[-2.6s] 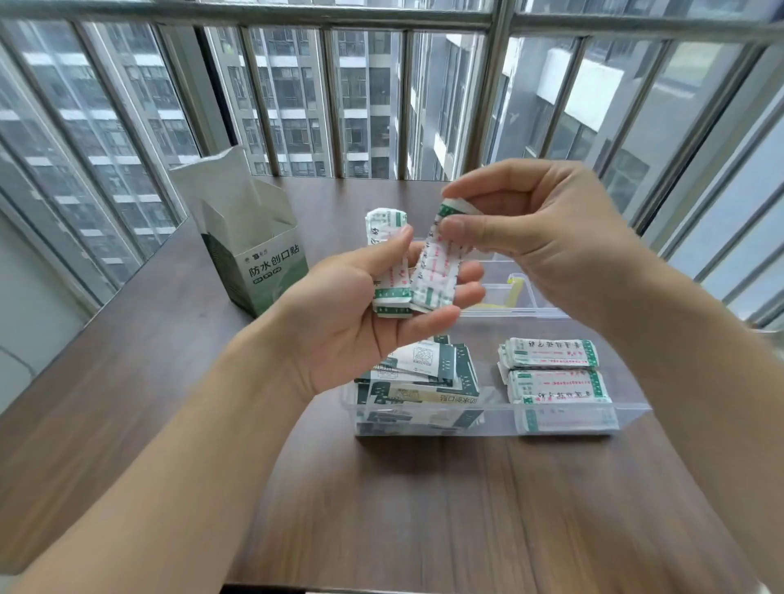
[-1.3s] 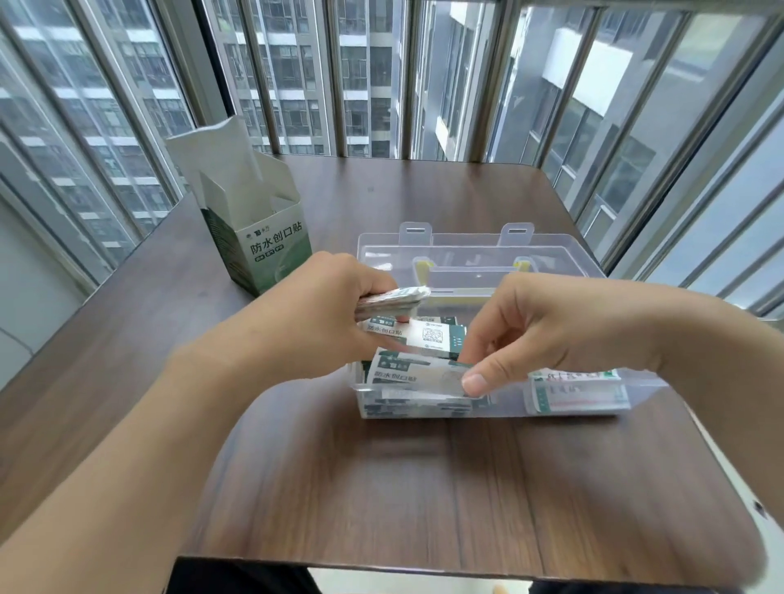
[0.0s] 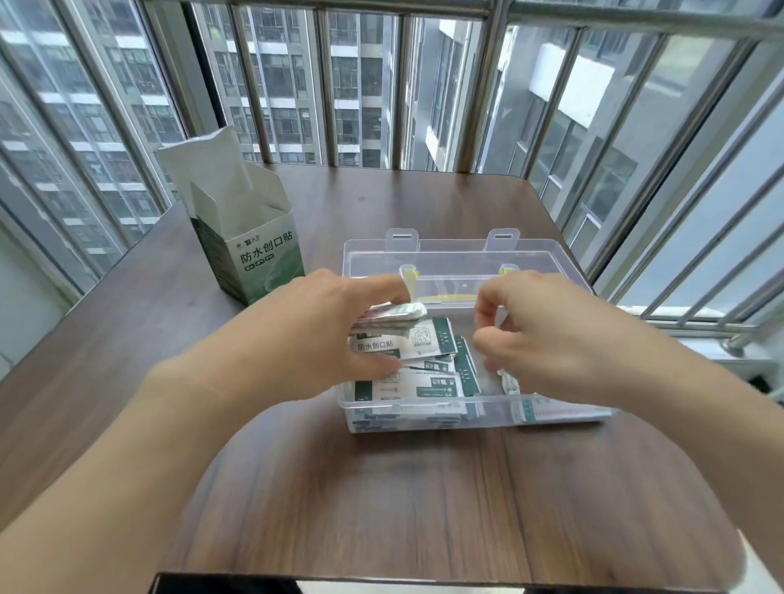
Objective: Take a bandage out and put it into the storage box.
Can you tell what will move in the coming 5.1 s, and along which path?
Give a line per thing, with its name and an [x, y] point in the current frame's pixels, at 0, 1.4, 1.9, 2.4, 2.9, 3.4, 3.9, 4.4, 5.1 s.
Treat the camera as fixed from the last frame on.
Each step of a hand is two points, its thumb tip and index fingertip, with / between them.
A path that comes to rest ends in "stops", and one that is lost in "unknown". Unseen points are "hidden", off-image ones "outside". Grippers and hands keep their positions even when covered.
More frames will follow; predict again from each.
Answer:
stack of narrow red-printed bandages: [390, 315] [383, 317] [373, 296] [495, 281] [605, 286] [534, 355] [554, 380] [559, 389] [569, 400]
left hand: [403, 363]/[398, 308] [407, 362]/[356, 340] [396, 305]/[346, 325] [532, 265]/[558, 283] [558, 253]/[553, 292] [476, 329]/[517, 359] [496, 355]/[516, 387] [554, 393]/[528, 392] [535, 397]/[539, 394]
right hand: [485, 332]/[490, 346] [473, 350]/[469, 376] [474, 325]/[470, 350] [488, 353]/[445, 194] [575, 316]/[567, 281] [509, 379]/[591, 374] [522, 372]/[574, 393] [566, 401]/[539, 381] [568, 400]/[540, 381]

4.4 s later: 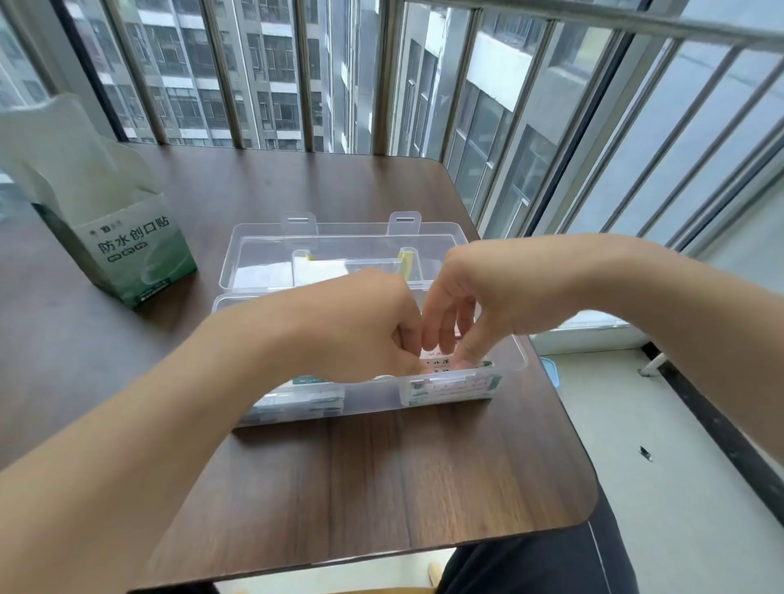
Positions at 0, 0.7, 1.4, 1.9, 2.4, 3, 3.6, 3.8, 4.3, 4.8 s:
stack of narrow red-printed bandages: [441, 360] [454, 370] [448, 368] [453, 384] [451, 377] [460, 366] [464, 374] stops
clear plastic storage box: [361, 337] [361, 337] [361, 337] [376, 358] [379, 357] stops
left hand: [435, 365]/[415, 366] [422, 371]/[428, 368] [436, 377]/[423, 379] [441, 392]/[431, 376] [447, 381]/[442, 364] [438, 391]/[434, 339] [445, 387]/[437, 352] [446, 392]/[432, 351] [447, 386]/[433, 353] [439, 387]/[437, 349]
right hand: [446, 371]/[423, 354] [452, 371]/[429, 355] [453, 377]/[471, 388] [497, 428]/[475, 394] [494, 431]/[481, 402] [462, 366]/[463, 342] [444, 360]/[427, 374] [472, 345]/[413, 378] [499, 356]/[469, 381] [479, 355]/[456, 377]

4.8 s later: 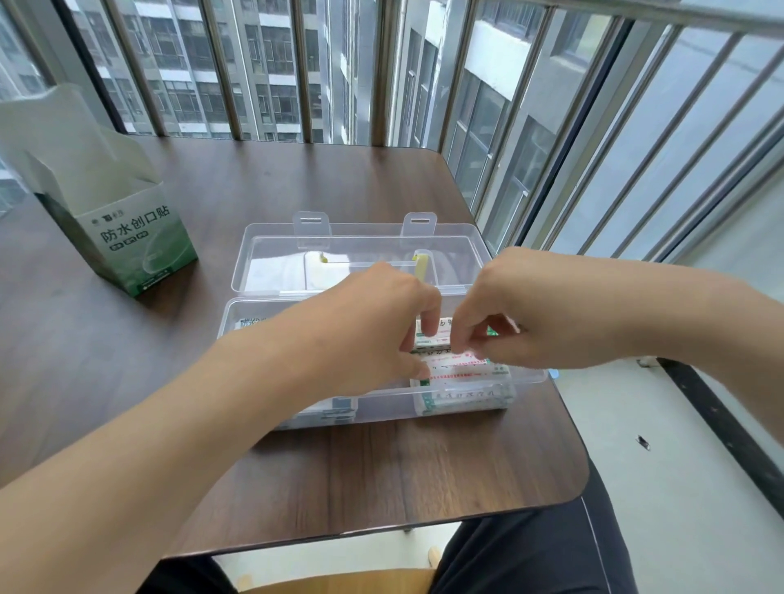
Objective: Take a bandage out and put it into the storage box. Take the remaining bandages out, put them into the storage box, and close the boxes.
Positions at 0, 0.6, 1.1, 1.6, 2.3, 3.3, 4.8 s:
green and white bandage carton: [115, 216] [115, 216] [115, 216] [115, 216] [75, 183] [68, 128] [88, 102]
left hand: [436, 370]/[434, 334] [326, 310]/[326, 307] [288, 357]/[276, 349] [210, 232]/[196, 203] [125, 247]/[54, 172] [143, 215]/[16, 113] [99, 153]/outside
right hand: [474, 339]/[452, 360] [362, 318]/[345, 337] [350, 342]/[344, 356] [232, 239]/[218, 246] [132, 170]/[87, 155] [202, 189]/[148, 200] [115, 107]/[110, 106]

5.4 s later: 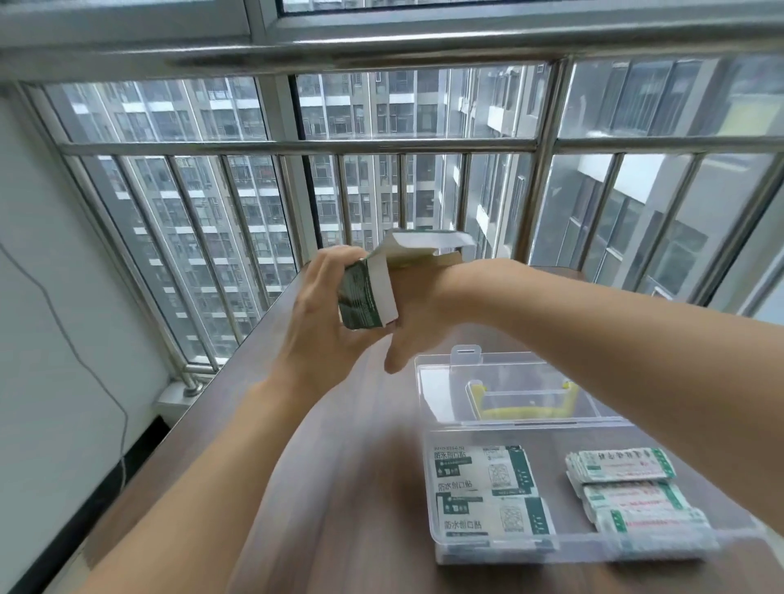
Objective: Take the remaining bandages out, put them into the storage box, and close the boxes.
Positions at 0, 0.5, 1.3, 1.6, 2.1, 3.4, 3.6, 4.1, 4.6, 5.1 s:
green and white bandage carton: [380, 284] [398, 296] [406, 317] [384, 320] [347, 331] [348, 359] stops
wide white and green bandages: hidden hidden hidden hidden [412, 321] [512, 462] [508, 411] [499, 427] [496, 454] [488, 464]
left hand: [402, 320]/[368, 260] [406, 339]/[392, 272] [415, 353]/[394, 295] [407, 356]/[376, 297] [367, 376]/[328, 326] [487, 460]/[507, 450] [496, 483]/[506, 461] [498, 493]/[475, 419] [500, 487]/[490, 450] [494, 476]/[485, 464]
right hand: [380, 359]/[379, 329] [391, 351]/[380, 336] [403, 370]/[392, 357] [391, 356]/[389, 364] [422, 325]/[416, 322] [527, 395]/[477, 409] [508, 416]/[463, 398] [520, 407]/[528, 402] [519, 432]/[525, 438] [534, 499]/[502, 460]

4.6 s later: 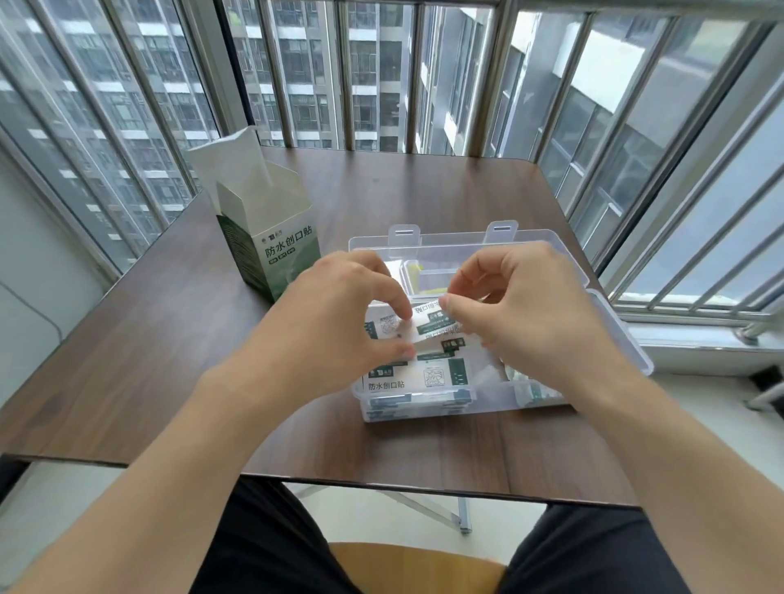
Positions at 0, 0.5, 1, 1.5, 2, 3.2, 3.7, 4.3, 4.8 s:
wide white and green bandages: [423, 322] [416, 332] [413, 329] [414, 329] [409, 325] [407, 326] stops
left hand: [424, 351]/[418, 319] [419, 342]/[412, 333] [418, 354]/[413, 328] [419, 351]/[415, 328] [418, 353]/[416, 332] [427, 340]/[407, 334] [422, 379]/[411, 335] [419, 381]/[409, 334] [413, 383]/[409, 333]
right hand: [447, 301]/[452, 305] [457, 361]/[429, 328] [462, 331]/[438, 326] [447, 359]/[421, 323] [426, 361]/[416, 329] [467, 336]/[469, 321] [458, 343]/[444, 348] [465, 335]/[443, 337] [449, 362]/[425, 329]

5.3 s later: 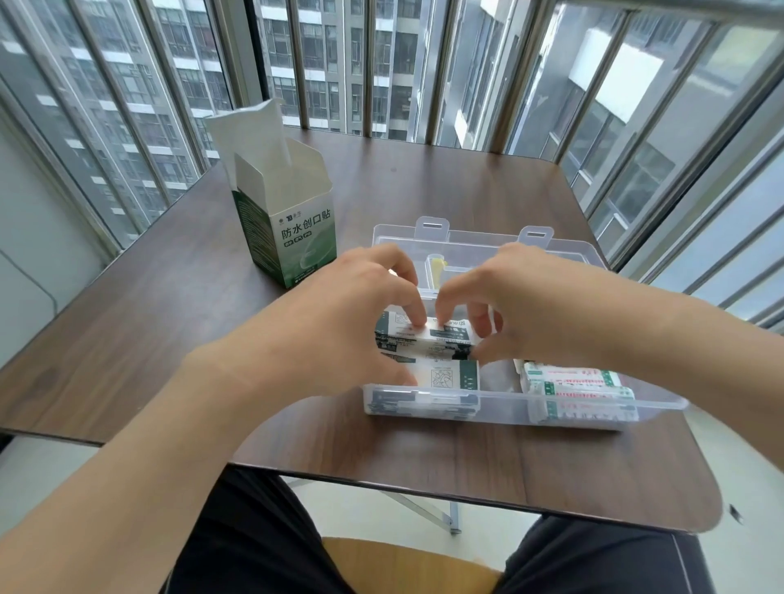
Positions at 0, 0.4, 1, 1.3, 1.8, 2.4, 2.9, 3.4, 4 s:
left hand: [424, 383]/[430, 331] [424, 380]/[430, 328] [423, 381]/[423, 333] [417, 384]/[422, 336] [420, 389]/[441, 339] [419, 388]/[441, 334] [415, 387]/[432, 333] [429, 362]/[435, 329] [423, 336]/[422, 333]
right hand: [462, 358]/[431, 321] [462, 359]/[435, 314] [407, 363]/[414, 321] [429, 363]/[411, 317] [427, 352]/[420, 324] [447, 358]/[419, 322] [449, 353]/[416, 324] [471, 350]/[481, 358] [450, 322]/[426, 320]

